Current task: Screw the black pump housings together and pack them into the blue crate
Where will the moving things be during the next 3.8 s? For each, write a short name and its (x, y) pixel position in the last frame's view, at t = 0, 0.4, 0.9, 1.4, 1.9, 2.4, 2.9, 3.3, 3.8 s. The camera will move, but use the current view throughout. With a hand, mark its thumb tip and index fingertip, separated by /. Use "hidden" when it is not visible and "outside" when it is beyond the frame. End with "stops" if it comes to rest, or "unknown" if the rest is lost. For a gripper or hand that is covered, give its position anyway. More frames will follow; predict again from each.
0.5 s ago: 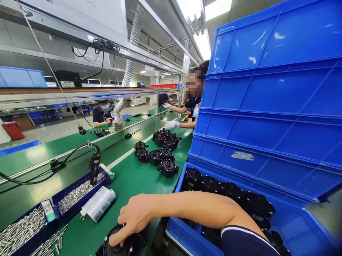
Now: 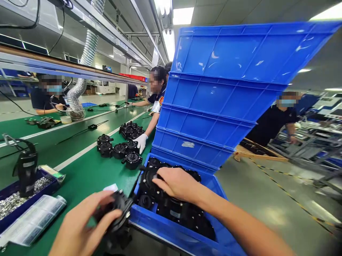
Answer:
black pump housing: (153, 179) (174, 180) (179, 182) (182, 186) (186, 190) (180, 188) stops
black pump housing with grey face: (115, 215) (157, 177) (163, 180) (167, 182) (166, 184) (164, 184) (165, 187) stops
black pump housing: (133, 160) (133, 160) (133, 160) (133, 160) (133, 160) (133, 160) (133, 160) (124, 169) (89, 211)
left hand: (115, 213)/(111, 194) (158, 173)/(157, 165) (160, 187)/(170, 172) (158, 191)/(167, 170) (158, 192)/(168, 172) (161, 187)/(165, 171) (153, 176)/(148, 161) (91, 212)/(87, 196) (90, 217)/(80, 201)
right hand: (154, 181)/(160, 181) (172, 175)/(177, 182) (169, 175)/(172, 178) unknown

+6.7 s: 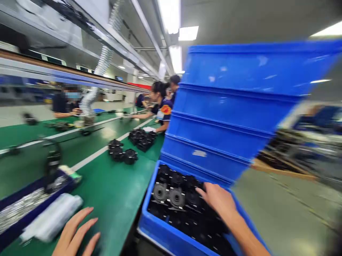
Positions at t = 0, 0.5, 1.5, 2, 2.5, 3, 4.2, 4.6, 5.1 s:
black pump housing: (130, 156) (130, 156) (130, 156) (130, 156) (130, 156) (130, 156) (128, 162) (108, 214) (100, 206)
roll of label stickers: (52, 218) (60, 214) (59, 225) (53, 225) (60, 222) (60, 220) (53, 212) stops
left hand: (93, 234)/(96, 222) (57, 222)/(50, 210) (54, 216)/(59, 221) (54, 214)/(58, 222) (55, 215)/(61, 223) (60, 216)/(63, 212) unknown
right hand: (198, 189)/(204, 194) (73, 194)/(68, 189) (72, 206)/(73, 207) (75, 202)/(60, 207) (75, 202)/(68, 186) (74, 201)/(81, 171) (128, 154)/(130, 138) (107, 194)/(109, 162) (108, 197)/(117, 165)

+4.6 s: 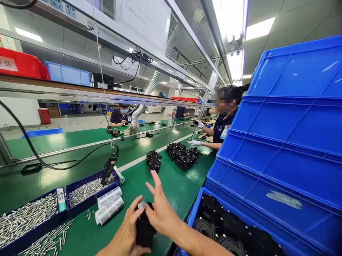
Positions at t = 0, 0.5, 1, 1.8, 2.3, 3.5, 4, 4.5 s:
black pump housing: (145, 226) (137, 211) (137, 211) (136, 211) (137, 212) (144, 233) (151, 234) (151, 234)
black pump housing: (154, 164) (154, 164) (154, 164) (154, 164) (154, 164) (155, 165) (152, 184) (144, 191)
left hand: (150, 246)/(140, 205) (139, 221)/(126, 193) (141, 220)/(127, 193) (140, 221)/(128, 193) (141, 222)/(128, 193) outside/(141, 212) (136, 211)/(131, 191) (142, 196)/(137, 180)
right hand: (147, 204)/(152, 173) (148, 209)/(158, 177) (145, 218)/(153, 182) (145, 217)/(154, 183) (145, 218)/(151, 182) (150, 170)/(157, 155) (151, 172)/(158, 152) (152, 182)/(155, 171)

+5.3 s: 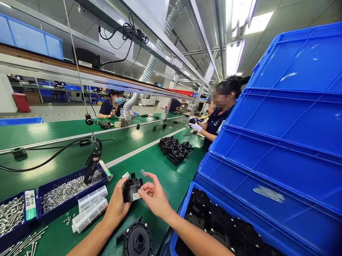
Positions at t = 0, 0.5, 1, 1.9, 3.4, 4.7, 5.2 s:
black pump housing: (133, 190) (135, 192) (136, 184) (127, 163) stops
black pump housing: (175, 156) (175, 156) (174, 155) (133, 191) (133, 191) (126, 177) (126, 177)
black pump housing: hidden hidden hidden (184, 153) (184, 153) (166, 174) (137, 203)
left hand: (131, 194)/(127, 179) (128, 196)/(130, 181) (133, 196)/(146, 187) (131, 194)/(125, 177) (137, 204)/(128, 180) (135, 205)/(146, 194) (133, 205)/(136, 190)
right hand: (138, 191)/(143, 175) (133, 199)/(145, 170) (170, 150)/(172, 146) (141, 175)/(143, 177) (131, 206)/(138, 172) (171, 168)/(168, 156) (143, 184)/(146, 176)

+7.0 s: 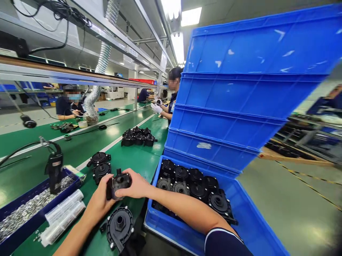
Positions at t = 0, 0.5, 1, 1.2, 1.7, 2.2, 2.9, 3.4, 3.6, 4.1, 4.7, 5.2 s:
black pump housing with grey face: (181, 189) (181, 189) (181, 189) hidden hidden hidden hidden (181, 185) (183, 181) (184, 182) stops
black pump housing: (120, 226) (123, 224) (147, 209) (157, 202) (169, 195) (169, 194) (169, 196) (164, 195) stops
black pump housing: (120, 185) (195, 209) (205, 205) (205, 205) (205, 205) (205, 205) (205, 205) (205, 205) (205, 205) (197, 210) (198, 210) (196, 207)
left hand: (117, 192)/(113, 177) (119, 226)/(122, 218) unknown
right hand: (117, 197)/(123, 176) (191, 221)/(196, 202) (185, 189)/(183, 185) (166, 193)/(165, 181) (167, 182)/(169, 182) (173, 166)/(175, 169) (167, 174)/(165, 171) (182, 184)/(182, 183) (182, 179)/(181, 178) (184, 179)/(183, 177) (185, 176)/(185, 177) (184, 180)/(184, 180)

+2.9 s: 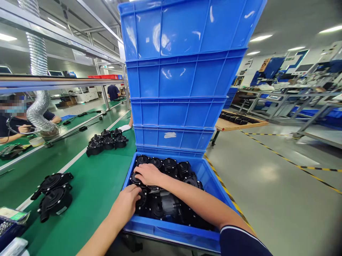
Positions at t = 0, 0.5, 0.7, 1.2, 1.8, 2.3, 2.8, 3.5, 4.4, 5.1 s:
black pump housing with grey face: hidden (150, 183) (152, 179) (153, 179) (155, 174) (155, 176) hidden hidden hidden hidden
roll of label stickers: (16, 248) (16, 248) (16, 248) (16, 248) (16, 248) (16, 248) (16, 248) outside outside (35, 248)
left hand: (136, 194)/(144, 193) (131, 195)/(135, 190) (151, 209)/(156, 203) (179, 208)/(182, 204) (190, 222)/(187, 207) (163, 199)/(167, 199) (148, 209)/(149, 204) outside outside unknown
right hand: (135, 176)/(134, 173) (151, 182)/(152, 180) (151, 176)/(151, 175) (152, 176)/(152, 174) (153, 173)/(154, 173) (153, 177)/(154, 176) (144, 179)/(148, 181) outside outside (79, 148)/(80, 141)

